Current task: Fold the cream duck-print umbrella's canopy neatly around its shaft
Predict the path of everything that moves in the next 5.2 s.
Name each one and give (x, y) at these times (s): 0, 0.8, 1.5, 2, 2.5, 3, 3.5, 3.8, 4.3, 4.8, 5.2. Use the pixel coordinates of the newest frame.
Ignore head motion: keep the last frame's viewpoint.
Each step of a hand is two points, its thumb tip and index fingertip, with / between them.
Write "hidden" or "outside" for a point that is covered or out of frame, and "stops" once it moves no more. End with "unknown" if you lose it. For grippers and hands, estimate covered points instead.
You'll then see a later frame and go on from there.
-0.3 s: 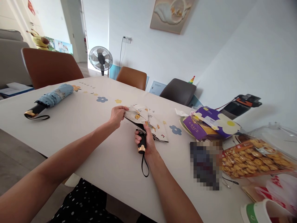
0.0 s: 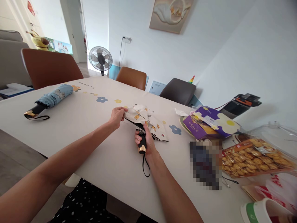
left hand: (125, 114)/(127, 111) (130, 114)/(126, 116) (127, 111)/(126, 112) (127, 114)/(125, 115) (126, 115)/(124, 115) (124, 112)/(123, 112) (119, 109)/(120, 107) (120, 111)/(121, 107) (122, 110)/(126, 106) (133, 118)/(136, 117) (135, 118)/(138, 117)

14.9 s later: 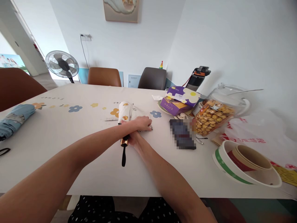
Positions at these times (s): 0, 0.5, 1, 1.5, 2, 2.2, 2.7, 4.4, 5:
left hand: (151, 129)/(150, 128) (147, 107)/(148, 110) (104, 112)/(104, 111) (98, 114)/(97, 112) (128, 110)/(126, 103) (128, 106)/(124, 101) (123, 100)/(125, 101) (144, 106)/(146, 107) (101, 109)/(101, 109)

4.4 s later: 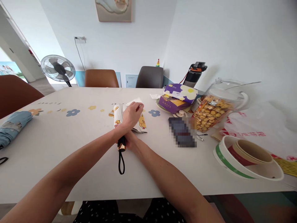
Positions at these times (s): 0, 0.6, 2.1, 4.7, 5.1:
cream duck-print folding umbrella: (121, 120) (123, 120) (120, 122) (126, 118) (125, 118)
left hand: (141, 106)/(144, 107) (98, 112)/(97, 112) (104, 116)/(104, 112) (117, 101)/(116, 96) (101, 118)/(104, 115)
right hand: (116, 126)/(118, 128) (116, 124)/(118, 128) (113, 129)/(116, 132) (118, 126)/(120, 127) (121, 121)/(121, 126)

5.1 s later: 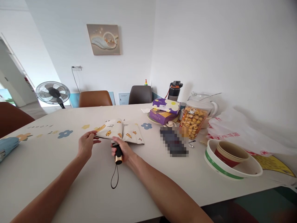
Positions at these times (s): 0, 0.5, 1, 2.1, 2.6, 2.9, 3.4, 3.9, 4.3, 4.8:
cream duck-print folding umbrella: (118, 134) (118, 132) (118, 135) (114, 138) (114, 138) (115, 138) (113, 139) (114, 136) (113, 135) (115, 133)
left hand: (94, 136)/(97, 133) (97, 140)/(99, 140) (114, 133)/(114, 128) (114, 130)/(109, 130) (140, 142)/(141, 138) (139, 141)/(140, 143) (133, 124)/(135, 124) (97, 122)/(96, 122) (89, 131)/(88, 132) (90, 136)/(90, 137)
right hand: (114, 136)/(114, 142) (115, 136)/(116, 142) (108, 142)/(111, 145) (106, 146)/(107, 146) (109, 142)/(113, 142) (111, 141)/(115, 143) (108, 144)/(111, 144) (108, 143)/(110, 145) (111, 137)/(111, 143) (111, 138)/(114, 144)

